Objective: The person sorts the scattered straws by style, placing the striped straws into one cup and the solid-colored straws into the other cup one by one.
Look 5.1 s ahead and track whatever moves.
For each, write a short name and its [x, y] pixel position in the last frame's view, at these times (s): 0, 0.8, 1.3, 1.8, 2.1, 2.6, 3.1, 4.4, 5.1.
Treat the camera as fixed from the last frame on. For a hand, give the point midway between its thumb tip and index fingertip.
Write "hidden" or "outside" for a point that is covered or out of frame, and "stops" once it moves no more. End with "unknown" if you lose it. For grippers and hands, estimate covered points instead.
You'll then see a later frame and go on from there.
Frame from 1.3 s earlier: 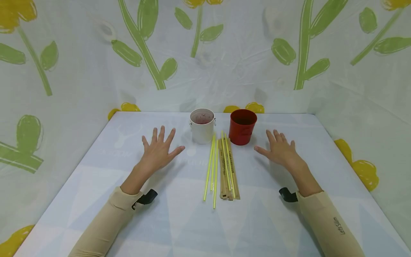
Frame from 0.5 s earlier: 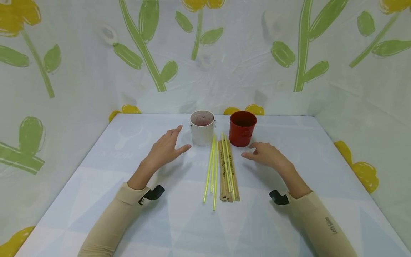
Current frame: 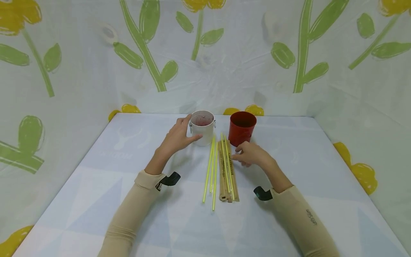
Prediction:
yellow straw: [225, 164] [225, 164] [225, 164] [227, 164] [227, 165] [227, 164] [228, 165] [227, 147] [220, 118]
right hand: [232, 159] [229, 157] [222, 156] [222, 159] [221, 158] [222, 157] [222, 156] [223, 141] [218, 114]

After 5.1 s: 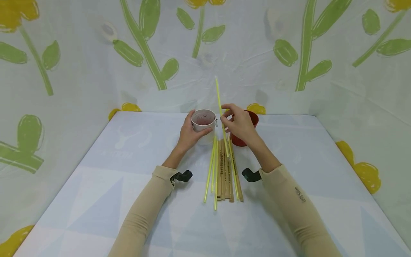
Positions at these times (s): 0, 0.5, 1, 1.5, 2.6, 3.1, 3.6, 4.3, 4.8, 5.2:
yellow straw: [222, 117] [221, 95] [220, 83] [216, 85] [207, 103] stops
right hand: [220, 113] [219, 96] [218, 83] [214, 86] [206, 105] [205, 105] [214, 110] [216, 124] [220, 139] [225, 147]

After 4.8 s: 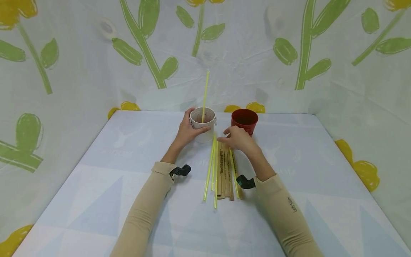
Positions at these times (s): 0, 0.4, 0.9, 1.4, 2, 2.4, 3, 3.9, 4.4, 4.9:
yellow straw: [234, 166] [234, 166] [233, 166] [233, 166] [235, 166] [235, 166] [235, 165] [233, 161] [229, 152] [227, 146]
right hand: [220, 138] [224, 146] [228, 149] [229, 148] [229, 147] [229, 147] [228, 148] [224, 144] [225, 136] [225, 129]

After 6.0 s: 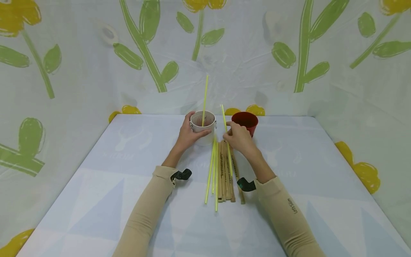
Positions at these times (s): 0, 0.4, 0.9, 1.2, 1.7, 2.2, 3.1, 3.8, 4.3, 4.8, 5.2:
yellow straw: [227, 141] [227, 136] [226, 132] [224, 131] [221, 124] [219, 113] [221, 88] [224, 89] [220, 96] [211, 106] [207, 104]
right hand: [224, 129] [224, 125] [224, 121] [223, 120] [220, 113] [217, 105] [221, 82] [225, 82] [218, 93] [212, 102] [212, 107]

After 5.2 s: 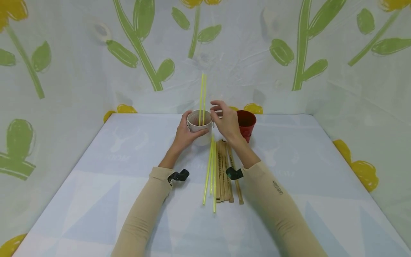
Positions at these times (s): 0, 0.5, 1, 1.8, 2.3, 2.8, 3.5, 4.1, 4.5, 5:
yellow straw: [208, 171] [208, 171] [208, 171] [208, 170] [211, 170] [213, 169] [217, 166] [219, 161] [220, 157] [220, 152]
right hand: [210, 107] [212, 123] [211, 142] [207, 155] [208, 155] [211, 155] [212, 153] [215, 141] [215, 140] [215, 137]

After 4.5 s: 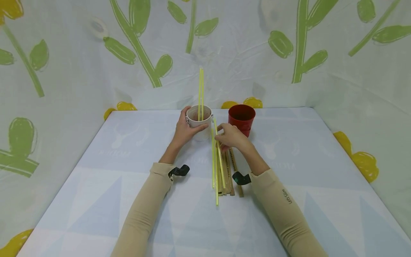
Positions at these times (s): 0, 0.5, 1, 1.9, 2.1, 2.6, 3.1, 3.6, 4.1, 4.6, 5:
yellow straw: [220, 152] [219, 147] [219, 141] [213, 132] [214, 130] [213, 114] [211, 89] [210, 81] [211, 78] [210, 93] [209, 98]
right hand: [214, 135] [214, 132] [214, 129] [212, 125] [212, 121] [212, 110] [210, 92] [208, 84] [208, 85] [208, 100] [207, 104]

